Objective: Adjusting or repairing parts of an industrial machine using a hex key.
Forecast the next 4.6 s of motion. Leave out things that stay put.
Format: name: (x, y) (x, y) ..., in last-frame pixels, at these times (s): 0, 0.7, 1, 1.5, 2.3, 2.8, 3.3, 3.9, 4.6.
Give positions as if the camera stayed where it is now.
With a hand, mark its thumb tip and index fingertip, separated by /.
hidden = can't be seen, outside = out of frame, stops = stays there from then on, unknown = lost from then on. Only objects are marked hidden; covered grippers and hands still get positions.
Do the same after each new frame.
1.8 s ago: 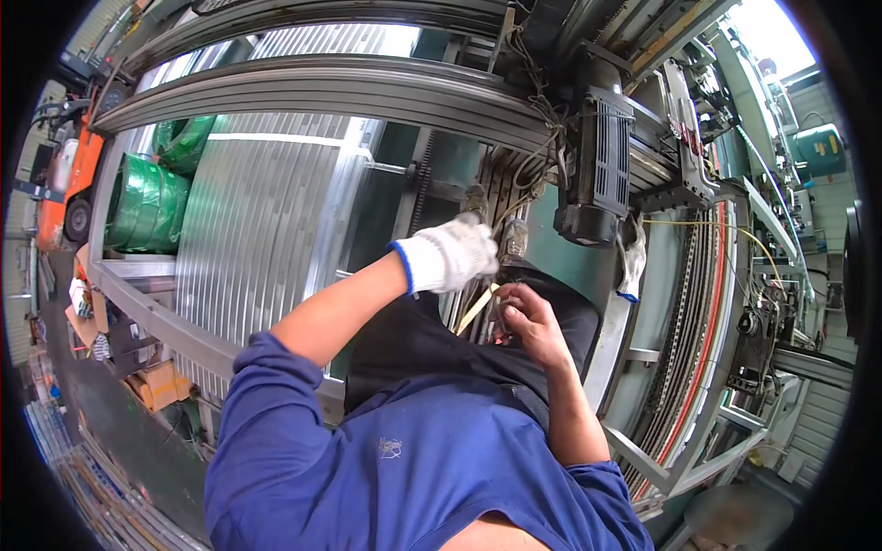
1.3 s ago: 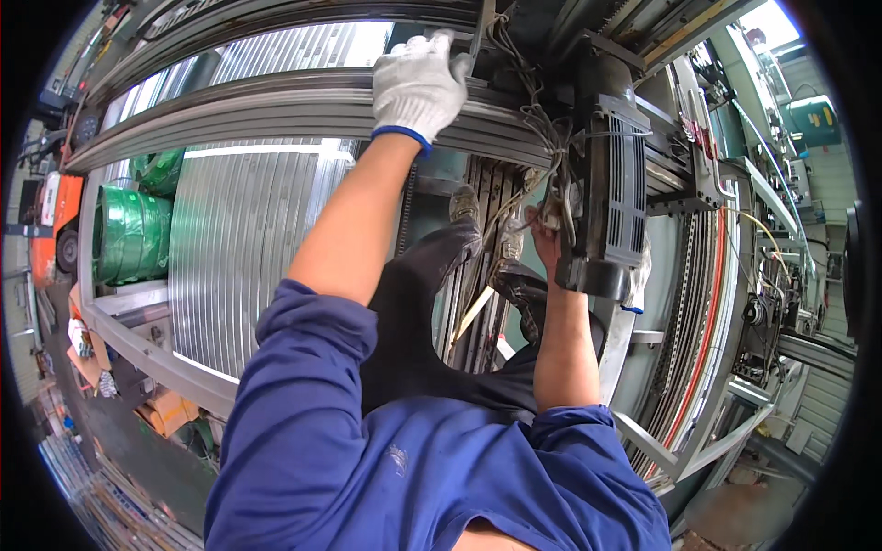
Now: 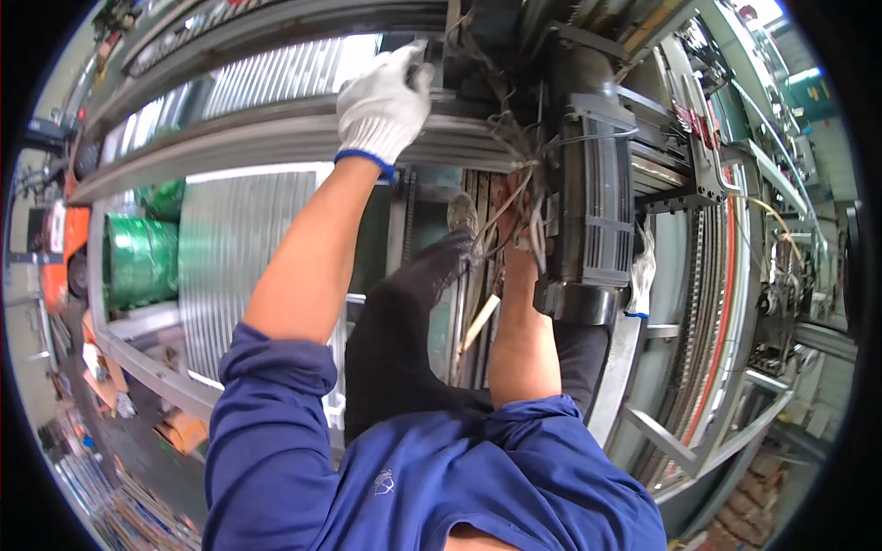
left hand: (426, 63)/(419, 49) (492, 92)/(489, 87) (499, 92)/(494, 87) (491, 90)/(488, 84) (493, 93)/(488, 87) (497, 90)/(491, 87) (485, 84)/(483, 82) (464, 75)/(454, 51) (463, 78)/(445, 82)
right hand: (555, 179)/(545, 169) (532, 187)/(516, 169) (513, 203)/(488, 178) (511, 203)/(493, 173) (518, 182)/(502, 173) (523, 166)/(504, 160) (546, 209)/(527, 205) (574, 222)/(553, 212) (534, 149)/(526, 173)

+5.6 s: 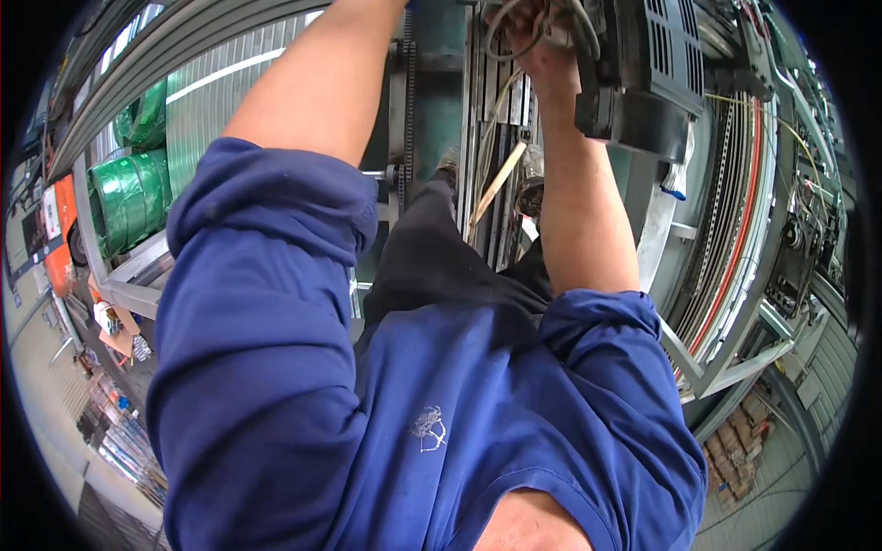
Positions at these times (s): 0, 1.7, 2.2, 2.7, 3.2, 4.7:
left hand: outside outside (335, 345)/(330, 344) (360, 423)/(350, 414) outside outside
right hand: (525, 17)/outside (517, 7)/(499, 1) outside outside (496, 5)/outside (399, 73)/(378, 111)

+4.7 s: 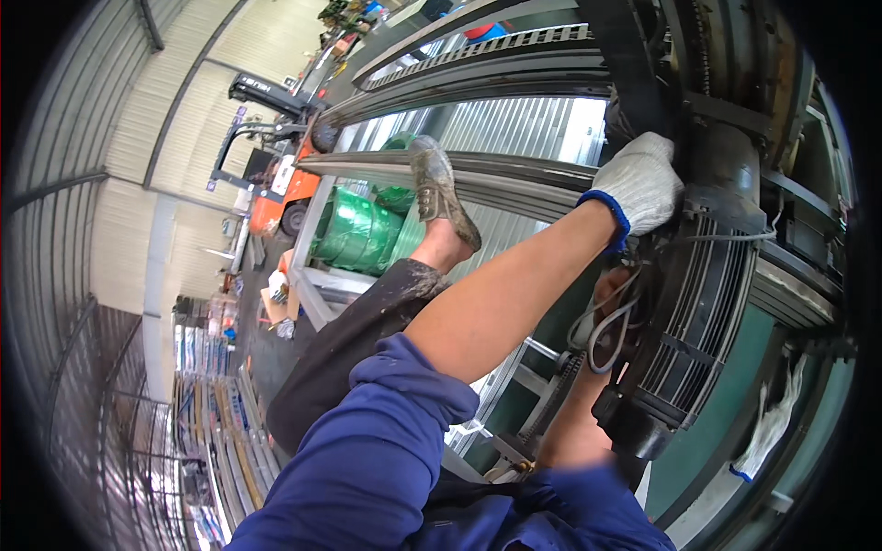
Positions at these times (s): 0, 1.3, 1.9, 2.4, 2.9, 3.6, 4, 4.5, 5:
long metal hex key: hidden hidden (785, 293) (769, 200) (773, 194) (772, 191) (777, 186) (774, 167) (787, 168)
left hand: (661, 184)/(659, 178) (656, 169)/(664, 171) (601, 237)/(601, 209) (629, 348)/(643, 343) (638, 369)/(646, 368) (639, 376)/(645, 372) (634, 375)/(640, 371) (639, 329)/(690, 353) (634, 332)/(701, 360)
right hand: (582, 300)/(554, 323) (625, 287)/(599, 276) (748, 349)/(727, 373) (764, 238)/(763, 277) (770, 231)/(767, 266) (779, 222)/(772, 245) (790, 214)/(777, 214) (782, 211)/(788, 208) (796, 218)/(805, 212)

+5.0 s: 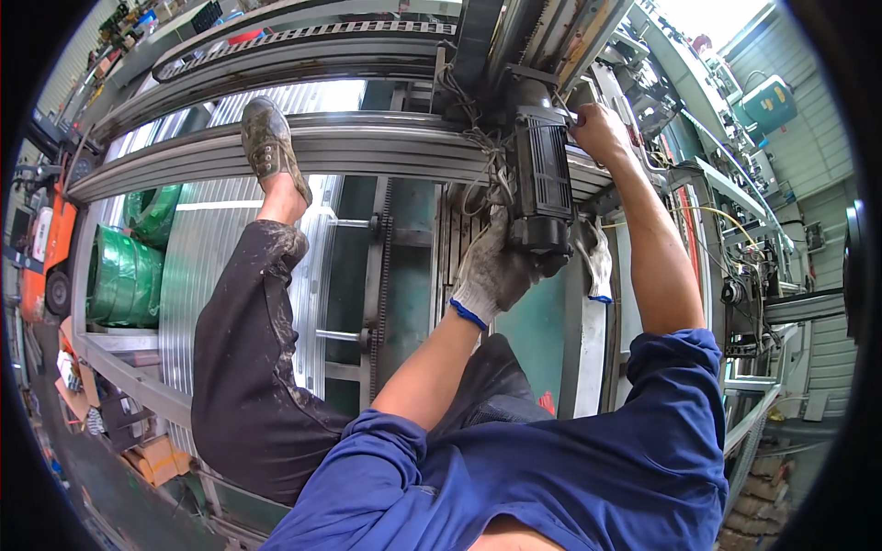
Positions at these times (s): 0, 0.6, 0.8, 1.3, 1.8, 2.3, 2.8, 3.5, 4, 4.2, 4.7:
long metal hex key: (564, 106) (578, 156) (562, 151) (525, 139) (520, 136) (519, 137) (532, 157) (549, 185) (589, 147) (534, 129) (521, 99)
left hand: (495, 206)/(547, 207) (498, 216)/(535, 224) (484, 234)/(508, 233) (496, 212)/(494, 204) (475, 208)/(468, 193) (483, 199)/(478, 186) (492, 189)/(483, 175) (527, 290)/(520, 298) (533, 198)/(518, 144) (467, 169)/(445, 139) (434, 124)/(434, 121)
right hand: (573, 130)/(578, 127) (574, 171)/(571, 167) (535, 172)/(533, 173) (523, 160)/(519, 158) (518, 158)/(515, 157) (519, 158)/(516, 157) (512, 166)/(504, 167) (538, 212)/(539, 221) (548, 153)/(549, 155) (531, 118)/(524, 116) (575, 69)/(563, 62)

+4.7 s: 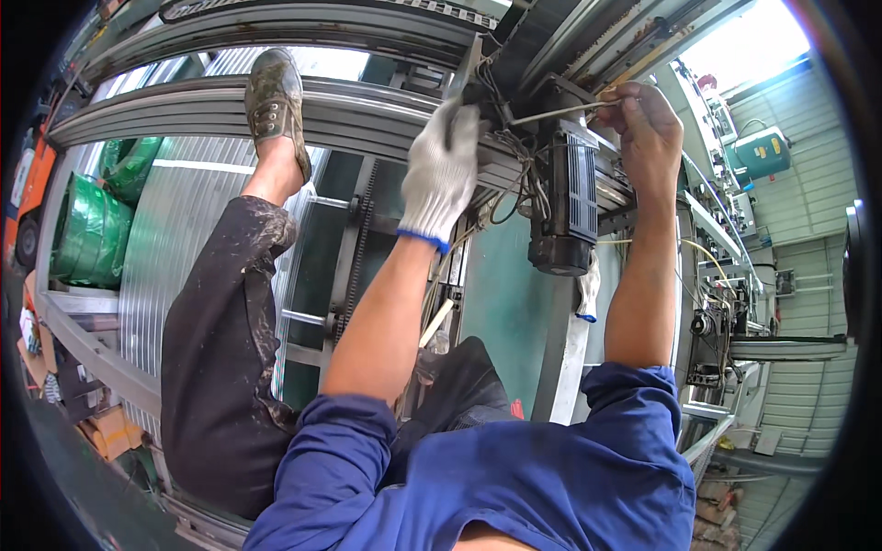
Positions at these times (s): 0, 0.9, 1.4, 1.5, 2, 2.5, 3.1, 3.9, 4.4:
long metal hex key: (562, 112) (574, 96) (561, 82) (565, 83) (549, 49) (455, 81) (595, 85) (576, 48) (459, 79)
left hand: (468, 118)/(461, 114) (422, 90)/(409, 86) (421, 88)/(412, 79) (423, 89)/(413, 80) (422, 90)/(411, 86) stops
right hand: (626, 96)/(615, 86) (584, 88)/(585, 89) (571, 74)/(576, 75) (577, 77)/(580, 83) (541, 62)/(550, 60) (487, 90)/(485, 82) (588, 79)/(586, 82) (561, 67)/(568, 63) (490, 91)/(484, 86)

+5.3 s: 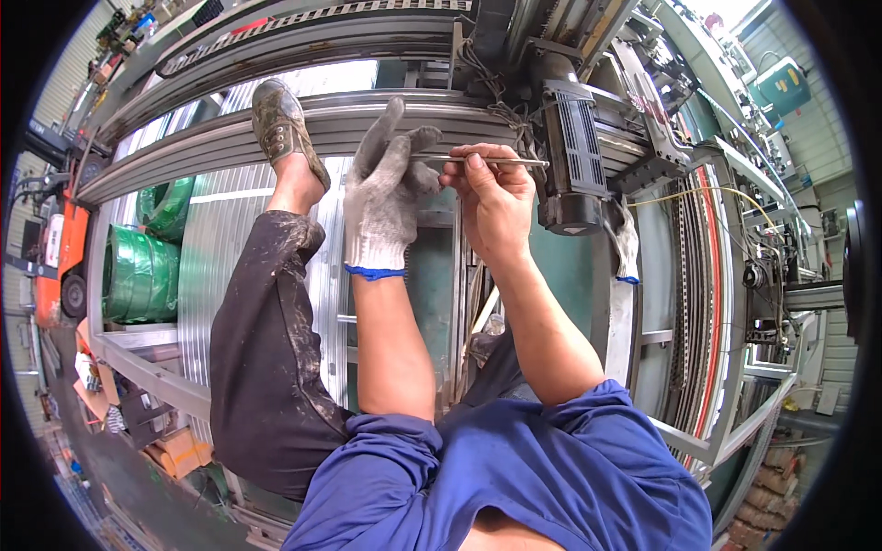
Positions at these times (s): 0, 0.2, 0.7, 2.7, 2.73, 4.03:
long metal hex key: (480, 160) (502, 164) (458, 148) (511, 63) (512, 59) (472, 51)
left hand: (411, 139)/(409, 111) (441, 148)/(430, 120) (559, 185)/(559, 134) (534, 64)/(527, 67) (538, 65)/(530, 67) (512, 59)/(504, 63)
right hand: (472, 158)/(466, 152) (474, 166)/(474, 158) (566, 192)/(554, 199) (575, 136)/(578, 132) stops

